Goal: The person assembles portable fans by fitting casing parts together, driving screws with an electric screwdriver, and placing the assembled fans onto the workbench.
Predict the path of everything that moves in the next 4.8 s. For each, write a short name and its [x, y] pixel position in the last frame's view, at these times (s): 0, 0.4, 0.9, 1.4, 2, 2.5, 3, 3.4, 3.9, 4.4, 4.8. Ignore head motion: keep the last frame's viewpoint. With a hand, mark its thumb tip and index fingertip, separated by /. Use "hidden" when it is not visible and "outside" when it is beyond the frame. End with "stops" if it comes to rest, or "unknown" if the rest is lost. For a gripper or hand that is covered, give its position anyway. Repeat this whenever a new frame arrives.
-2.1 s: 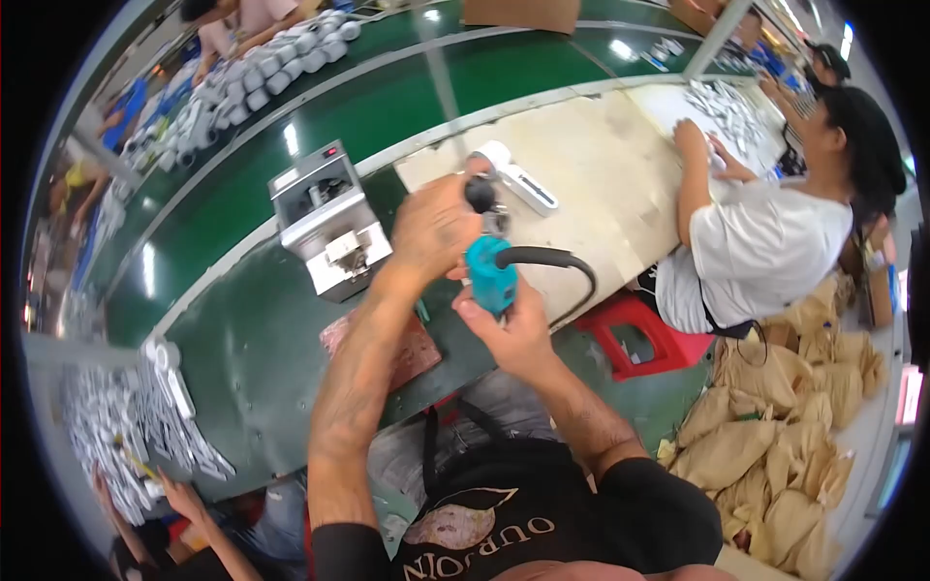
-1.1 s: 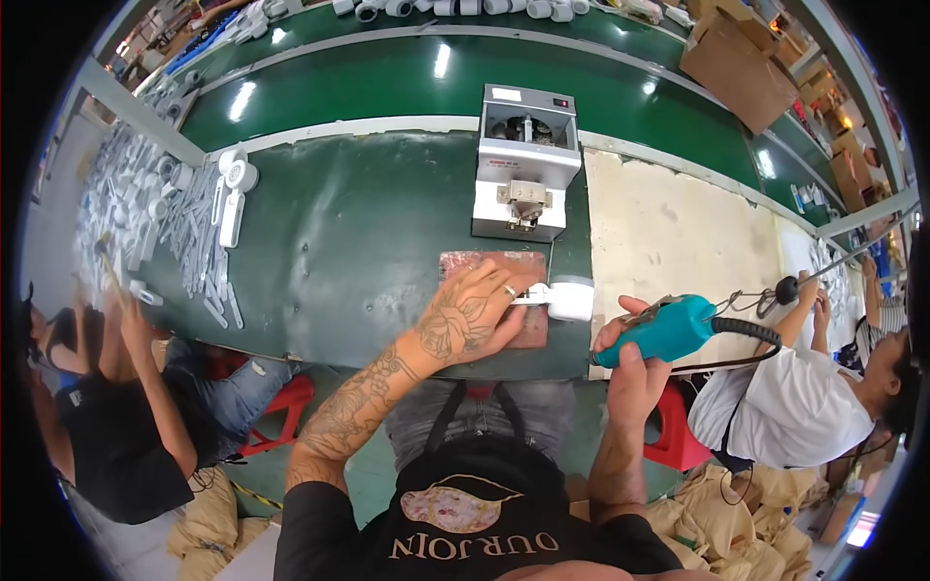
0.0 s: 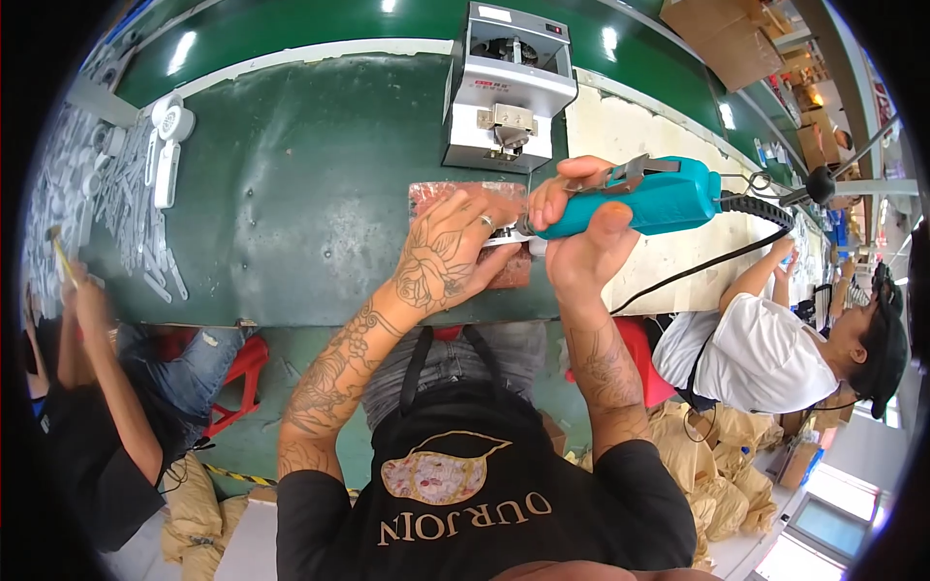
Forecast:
teal electric screwdriver: [639, 199] [638, 192] [635, 191] [662, 185] [590, 80] [635, 144] [558, 129] [560, 107] [636, 100] [620, 69] [664, 85]
white portable fan: [511, 237] [511, 239] [512, 243] [522, 239] [516, 223] [522, 222] [519, 224] [500, 200] [539, 225] [510, 205] [527, 212]
left hand: [509, 245]/[510, 216] [509, 250]/[494, 233] [512, 252]/[495, 238] [515, 245]/[515, 218] [519, 241]/[511, 204] [518, 241]/[510, 205] [526, 236]/[522, 199] [480, 205]/[477, 173] [528, 228]/[526, 199] [479, 211]/[501, 181] [483, 228]/[517, 188]
right hand: [628, 226]/[561, 166] [613, 216]/[551, 159] [610, 210]/[550, 161] [667, 204]/[594, 172] [557, 71]/[527, 79] [609, 150]/[567, 132] [504, 174]/[525, 169] [526, 129]/[550, 107] [608, 103]/[610, 111] [585, 77]/[592, 78] [618, 65]/[595, 57]

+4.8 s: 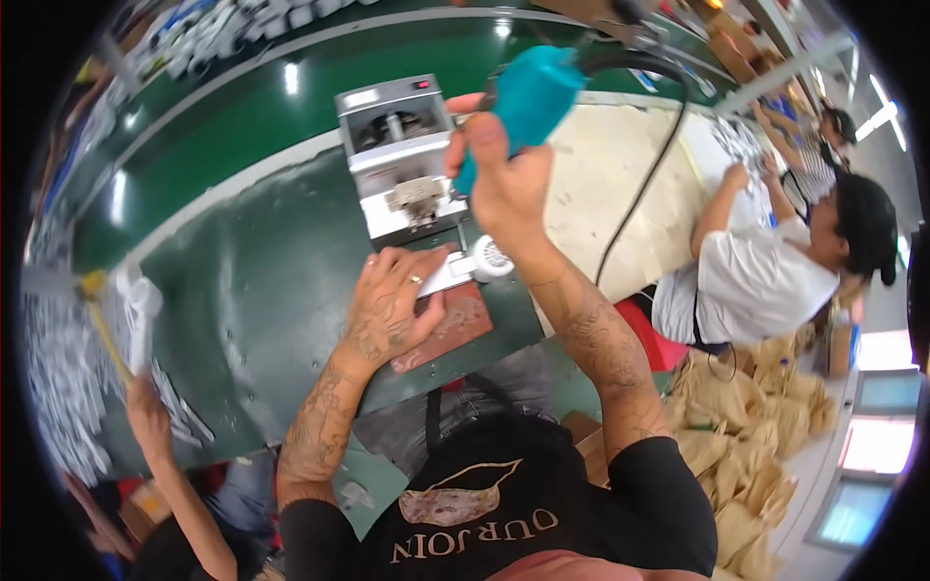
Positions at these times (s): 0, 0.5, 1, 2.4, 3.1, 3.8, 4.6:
teal electric screwdriver: [523, 105] [498, 124] [579, 183] [577, 204] [416, 149] [394, 152] [370, 147]
white portable fan: [462, 267] [446, 274] [449, 272] [493, 298] [227, 258] [258, 287] [258, 287]
left hand: [432, 295]/[446, 250] [445, 291]/[445, 254] [434, 289]/[444, 257] [429, 305]/[446, 278] [219, 270]/[200, 262] [286, 272]/[276, 249] [297, 262]/[285, 239]
right hand: [469, 114]/[452, 110] [414, 157]/[413, 159] [509, 221]/[475, 200] [607, 220]/[590, 197] [493, 217]/[526, 165] [476, 225]/[511, 181] [524, 391]/[540, 362]

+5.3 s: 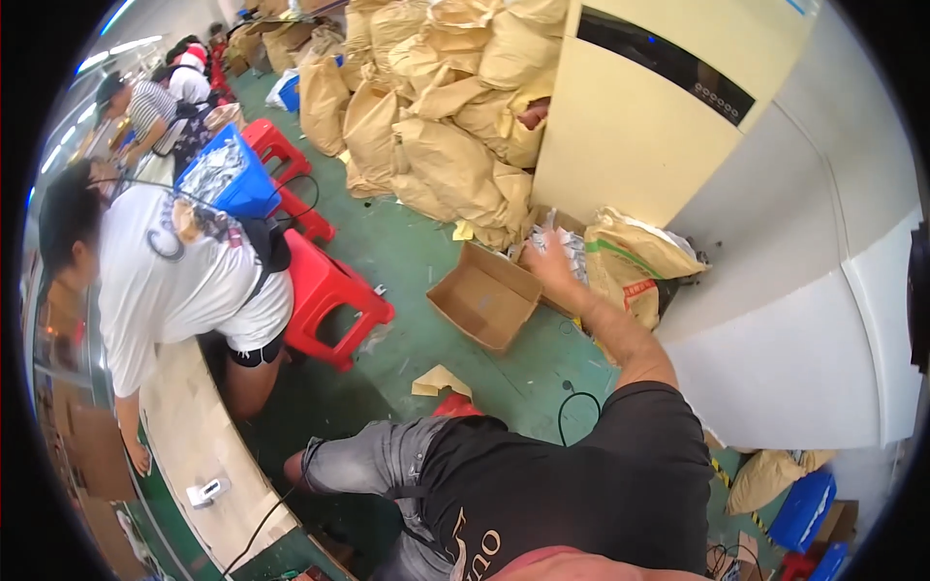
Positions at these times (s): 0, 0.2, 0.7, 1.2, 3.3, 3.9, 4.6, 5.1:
right hand: [531, 251]/[542, 235] [683, 143]/[716, 138] [713, 136]/[741, 121] [523, 261]/[529, 252] outside outside outside outside

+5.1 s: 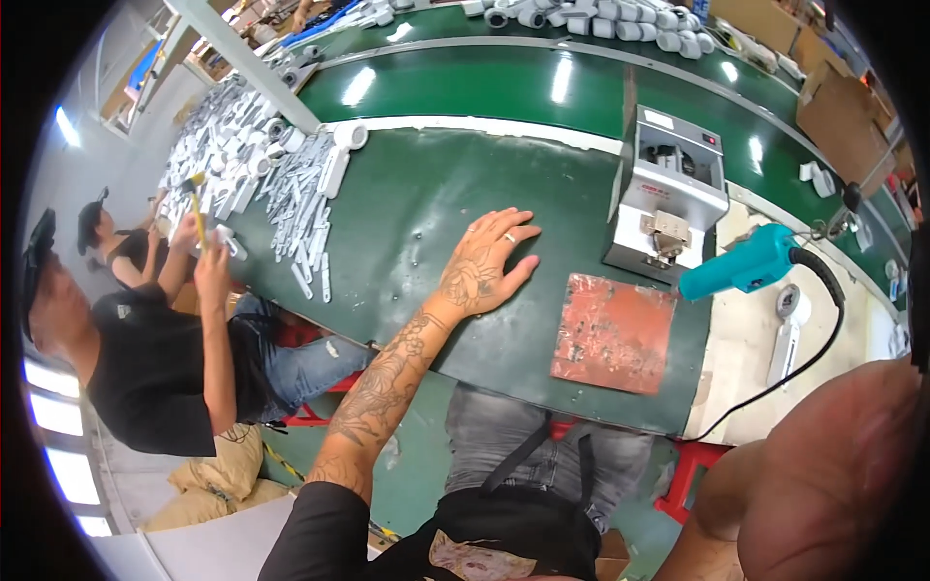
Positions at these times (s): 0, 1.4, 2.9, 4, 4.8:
teal electric screwdriver: [738, 263] [738, 263] [799, 387] [769, 243] [747, 232]
white portable fan: [788, 330] [788, 330] [701, 330] [669, 303] [665, 302]
left hand: [532, 257]/[534, 228] [526, 244]/[533, 217] [670, 337]/[674, 317] [655, 326]/[663, 288] [654, 325]/[660, 286]
right hand: [803, 507]/[780, 433] [701, 288]/[782, 270] [786, 396]/[774, 366] [742, 234]/[715, 224] [721, 223]/[702, 234]

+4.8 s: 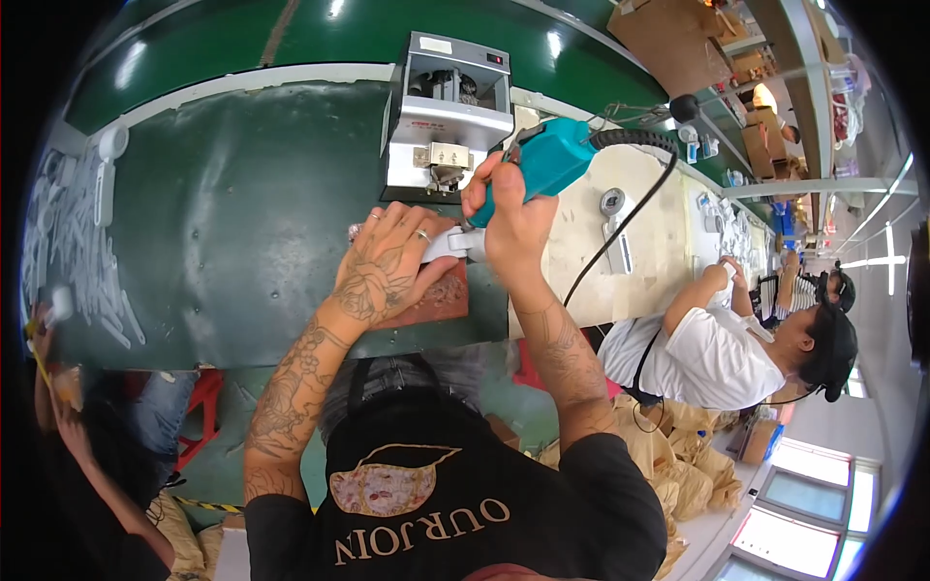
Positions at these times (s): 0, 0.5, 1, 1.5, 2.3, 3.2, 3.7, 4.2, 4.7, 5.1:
teal electric screwdriver: [538, 166] [529, 129] [568, 209] [547, 207] [609, 337] [618, 343] [625, 351] [597, 311] [568, 279] [569, 273]
white portable fan: [453, 244] [455, 248] [454, 243] [451, 241] [150, 205] [124, 224] stops
white portable fan: [616, 228] [616, 228] [616, 228] [616, 228] [616, 228] [609, 233] [609, 225] [513, 236] [461, 267] [467, 268]
left hand: [448, 260]/[446, 220] [443, 254]/[450, 223] [438, 252]/[447, 223] [440, 251]/[446, 219] [211, 230]/[189, 208] [618, 239]/[589, 210] [612, 236]/[589, 190] [490, 250]/[486, 227] [440, 279]/[441, 253] [447, 285]/[447, 257]
right hand: [506, 164]/[486, 170] [488, 127]/[471, 129] [538, 215]/[503, 190] [501, 221]/[487, 213] [589, 363]/[544, 316] [579, 350]/[575, 319] [608, 368]/[577, 326] [565, 318]/[560, 289] [534, 291]/[515, 260] [556, 292]/[516, 248]

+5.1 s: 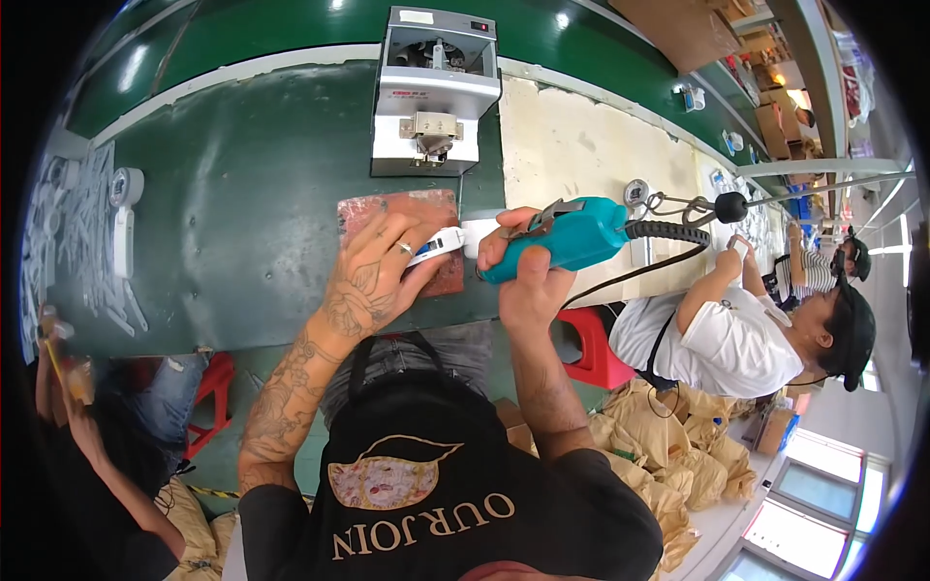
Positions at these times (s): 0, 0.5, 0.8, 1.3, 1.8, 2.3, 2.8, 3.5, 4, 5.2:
teal electric screwdriver: [561, 240] [571, 139] [519, 80] [547, 129] [527, 153] [544, 131] [498, 81] [548, 189] [549, 190] [593, 308]
white portable fan: [455, 240] [451, 232] [442, 232] [448, 229] [447, 234] [451, 232] [448, 235] [445, 235] [445, 234] [134, 238]
left hand: [437, 258]/[435, 229] [428, 233]/[431, 212] [432, 230]/[435, 212] [433, 227]/[433, 212] [431, 232]/[432, 214] [429, 230]/[435, 210] [427, 226]/[424, 215] [425, 228]/[420, 217] [426, 226]/[428, 206] [155, 227]/[217, 203]
right hand: [545, 259]/[506, 217] [550, 147]/[502, 124] [471, 74]/[457, 77] [496, 125]/[471, 122] [484, 156]/[469, 160] [501, 124]/[474, 130] [453, 79]/[444, 87] [507, 194]/[481, 183] [491, 205]/[480, 199] [588, 336]/[540, 285]

